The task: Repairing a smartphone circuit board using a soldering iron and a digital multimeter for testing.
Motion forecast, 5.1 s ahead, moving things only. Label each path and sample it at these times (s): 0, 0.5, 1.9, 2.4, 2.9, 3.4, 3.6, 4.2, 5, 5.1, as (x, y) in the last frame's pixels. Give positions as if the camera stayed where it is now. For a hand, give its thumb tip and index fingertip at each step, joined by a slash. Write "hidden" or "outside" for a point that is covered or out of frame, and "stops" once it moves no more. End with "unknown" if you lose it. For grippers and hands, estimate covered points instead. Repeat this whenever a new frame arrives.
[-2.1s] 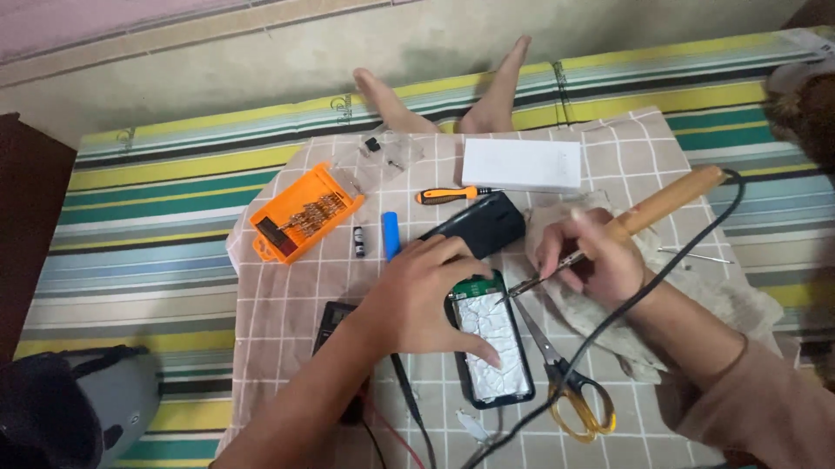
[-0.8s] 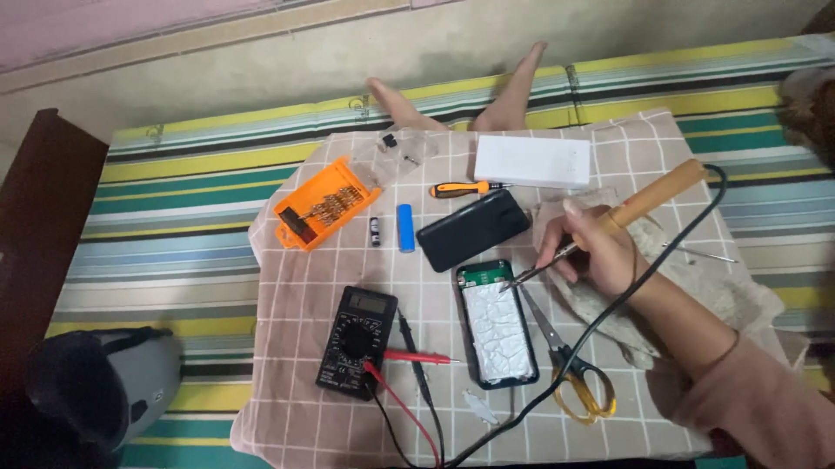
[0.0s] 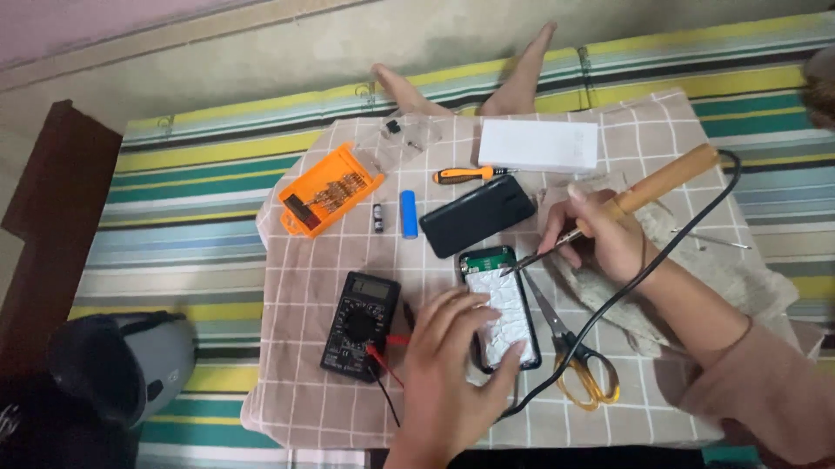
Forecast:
wooden-handled soldering iron: (618, 206) (619, 211) (611, 214) (612, 214) (602, 226) (602, 223) (599, 226) (586, 230) (607, 219) (605, 221)
left hand: (517, 345)/(496, 319) (521, 348)/(495, 301) (520, 349)/(498, 303) (520, 348)/(498, 302) (520, 347)/(496, 303) (518, 347)/(498, 304) (517, 345)/(497, 304) (516, 347)/(494, 307) (517, 346)/(494, 315) (514, 343)/(493, 314)
right hand: (576, 187)/(547, 251) (576, 189)/(545, 254) (563, 205)/(551, 263) (563, 203)/(552, 257) (548, 220)/(542, 264) (542, 226)/(537, 262) (537, 230)/(534, 260) (526, 237)/(535, 251) (544, 217)/(551, 241) (538, 223)/(552, 245)

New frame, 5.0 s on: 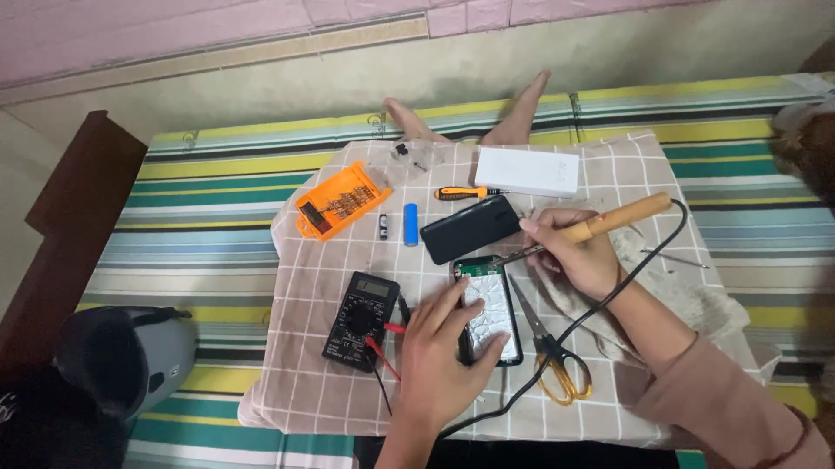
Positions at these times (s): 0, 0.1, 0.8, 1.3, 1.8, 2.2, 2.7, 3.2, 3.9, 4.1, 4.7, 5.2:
wooden-handled soldering iron: (583, 231) (582, 232) (564, 251) (585, 244) (594, 239) (596, 236) (593, 234) (596, 231) stops
left hand: (502, 337)/(482, 309) (500, 335)/(482, 309) (492, 330)/(482, 306) (495, 328)/(472, 285) (501, 328)/(469, 279) (502, 329)/(475, 285) (501, 330)/(486, 295) (502, 331)/(489, 299) (502, 331)/(492, 298) (500, 330)/(493, 297) (500, 331)/(497, 298) (517, 354)/(504, 304)
right hand: (530, 227)/(535, 249) (525, 232)/(536, 252) (513, 262)/(521, 265) (531, 245)/(543, 263) (548, 237)/(544, 258) (547, 235)/(542, 258) (544, 230)/(540, 260) (555, 222)/(548, 260) (551, 223)/(544, 258) (548, 221)/(542, 257) (557, 216)/(550, 255) (547, 220)/(544, 261)

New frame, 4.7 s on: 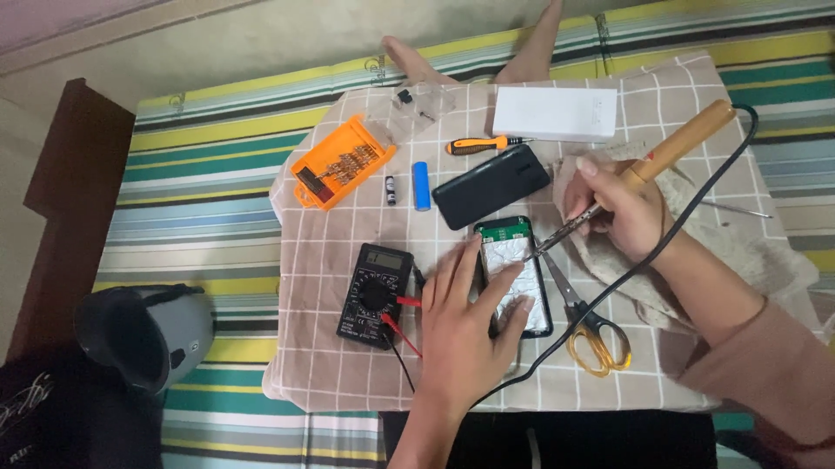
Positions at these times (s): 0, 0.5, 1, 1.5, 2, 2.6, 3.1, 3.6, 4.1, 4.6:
wooden-handled soldering iron: (637, 177) (630, 174) (635, 179) (631, 184) (639, 178) (634, 179) (627, 182) (624, 190) (620, 185) (621, 184)
left hand: (525, 302)/(519, 265) (544, 325)/(528, 271) (545, 327)/(526, 279) (537, 330)/(521, 281) (538, 326)/(521, 282) (545, 339)/(526, 282) (539, 335)/(527, 298) stops
right hand: (588, 164)/(579, 210) (576, 169)/(573, 217) (588, 174)/(588, 216) (592, 164)/(591, 210) (590, 167)/(588, 215) (603, 160)/(585, 219) (575, 179)/(575, 224) (568, 193)/(570, 228) (568, 188)/(576, 231) (575, 173)/(573, 227)

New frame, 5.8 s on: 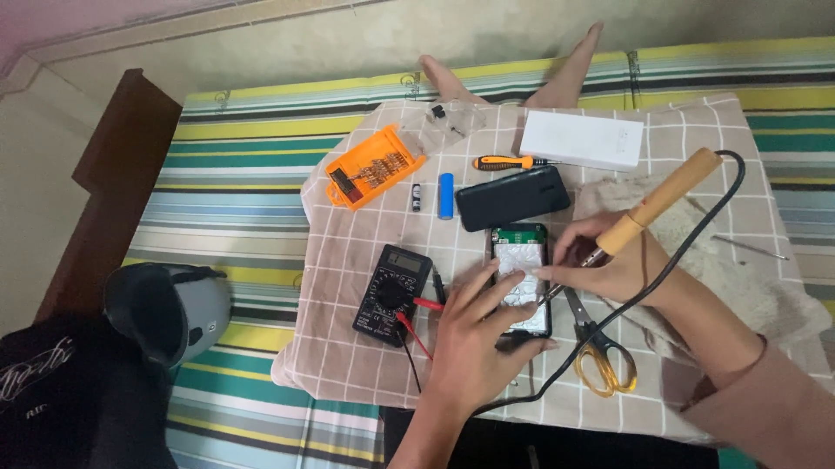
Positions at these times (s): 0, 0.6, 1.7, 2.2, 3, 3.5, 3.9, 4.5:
wooden-handled soldering iron: (626, 228) (618, 226) (634, 221) (634, 216) (634, 212) (635, 214) (632, 212) (626, 218)
right hand: (548, 281)/(560, 271) (544, 267)/(559, 266) (553, 247)/(591, 267) (549, 236)/(584, 259) (550, 231)/(582, 254) (548, 232)/(582, 256) (548, 230)/(580, 253) (547, 237)/(579, 260)

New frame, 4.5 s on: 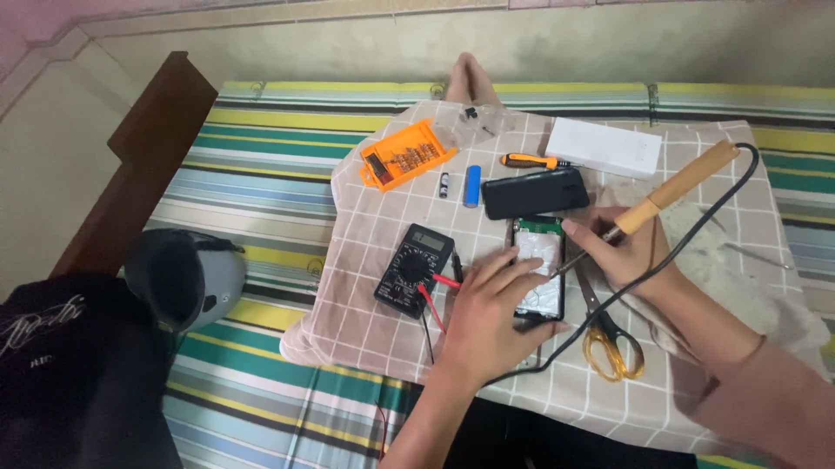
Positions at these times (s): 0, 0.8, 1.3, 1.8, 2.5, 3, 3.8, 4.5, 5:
left hand: (559, 325)/(548, 279) (562, 324)/(545, 280) (561, 320)/(545, 279) (560, 322)/(544, 279) (562, 323)/(545, 275) (556, 326)/(526, 248) (566, 324)/(533, 246) (567, 324)/(548, 272) (567, 320)/(547, 272)
right hand: (566, 225)/(594, 251) (578, 210)/(555, 233) (573, 211)/(555, 230) (569, 215)/(555, 232) (582, 212)/(563, 246) (567, 224)/(557, 251) (562, 228)/(553, 242) (572, 212)/(567, 244) (572, 213)/(569, 242)

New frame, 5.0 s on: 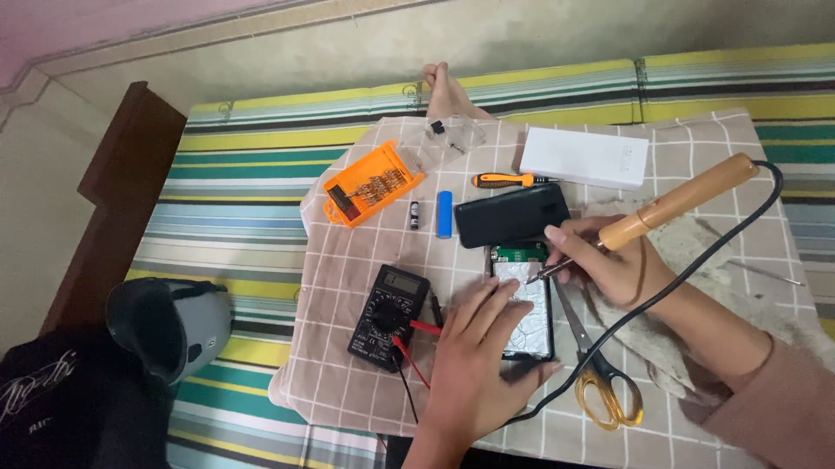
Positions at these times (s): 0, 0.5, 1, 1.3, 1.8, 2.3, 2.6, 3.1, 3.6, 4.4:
wooden-handled soldering iron: (637, 225) (633, 236) (638, 243) (638, 243) (623, 238) (626, 242) (631, 244) (631, 245) stops
left hand: (556, 365)/(530, 311) (556, 365)/(531, 310) (556, 366)/(532, 312) (555, 366)/(531, 312) (538, 360)/(514, 305) (536, 362)/(511, 305) (536, 365)/(512, 308) (541, 366)/(517, 309) (542, 365)/(519, 313) (546, 367)/(522, 315)
right hand: (554, 236)/(555, 266) (545, 250)/(544, 268) (545, 256)/(543, 269) (546, 256)/(544, 267) (555, 241)/(558, 256) (557, 241)/(557, 257) (556, 249)/(556, 260) (554, 251)/(554, 266) (542, 260)/(540, 266) (536, 262)/(537, 272)

